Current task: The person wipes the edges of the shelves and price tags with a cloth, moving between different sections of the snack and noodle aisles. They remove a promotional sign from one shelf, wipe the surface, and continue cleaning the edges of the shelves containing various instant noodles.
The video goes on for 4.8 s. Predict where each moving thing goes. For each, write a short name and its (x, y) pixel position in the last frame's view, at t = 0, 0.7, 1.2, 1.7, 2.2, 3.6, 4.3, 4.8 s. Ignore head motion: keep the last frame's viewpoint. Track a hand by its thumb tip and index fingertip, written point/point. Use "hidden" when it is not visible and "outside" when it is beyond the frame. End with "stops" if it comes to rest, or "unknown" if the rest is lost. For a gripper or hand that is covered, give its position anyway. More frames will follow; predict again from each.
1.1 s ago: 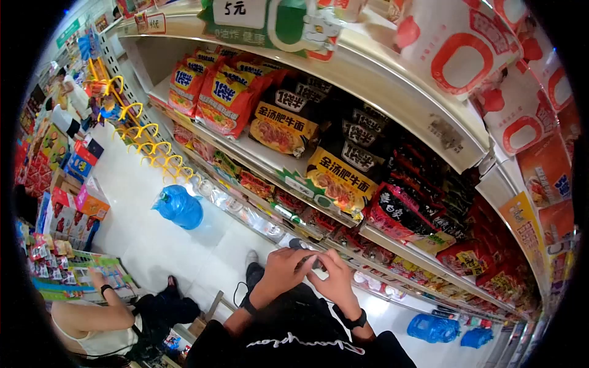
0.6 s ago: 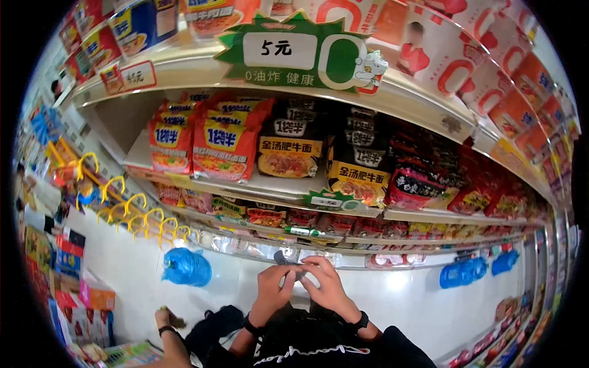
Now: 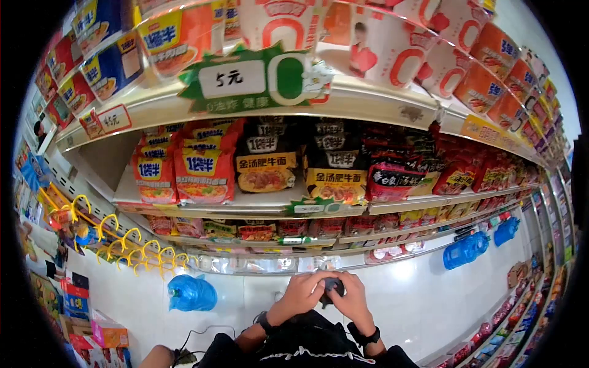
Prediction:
dark gray cloth: (331, 288) (346, 257) (244, 210) (168, 157) (151, 128) (148, 125) (201, 180) (295, 288)
left hand: (325, 282)/(334, 274) (317, 258)/(324, 244) (211, 219)/(213, 196) (162, 202)/(155, 154) (147, 180)/(140, 133) (143, 173)/(136, 129) (177, 208)/(196, 176) (275, 278)/(290, 267)
right hand: (331, 288)/(333, 275) (356, 265)/(362, 257) (278, 230)/(282, 222) (173, 195)/(168, 161) (155, 172)/(146, 125) (154, 172)/(149, 125) (182, 213)/(197, 182) (267, 304)/(300, 298)

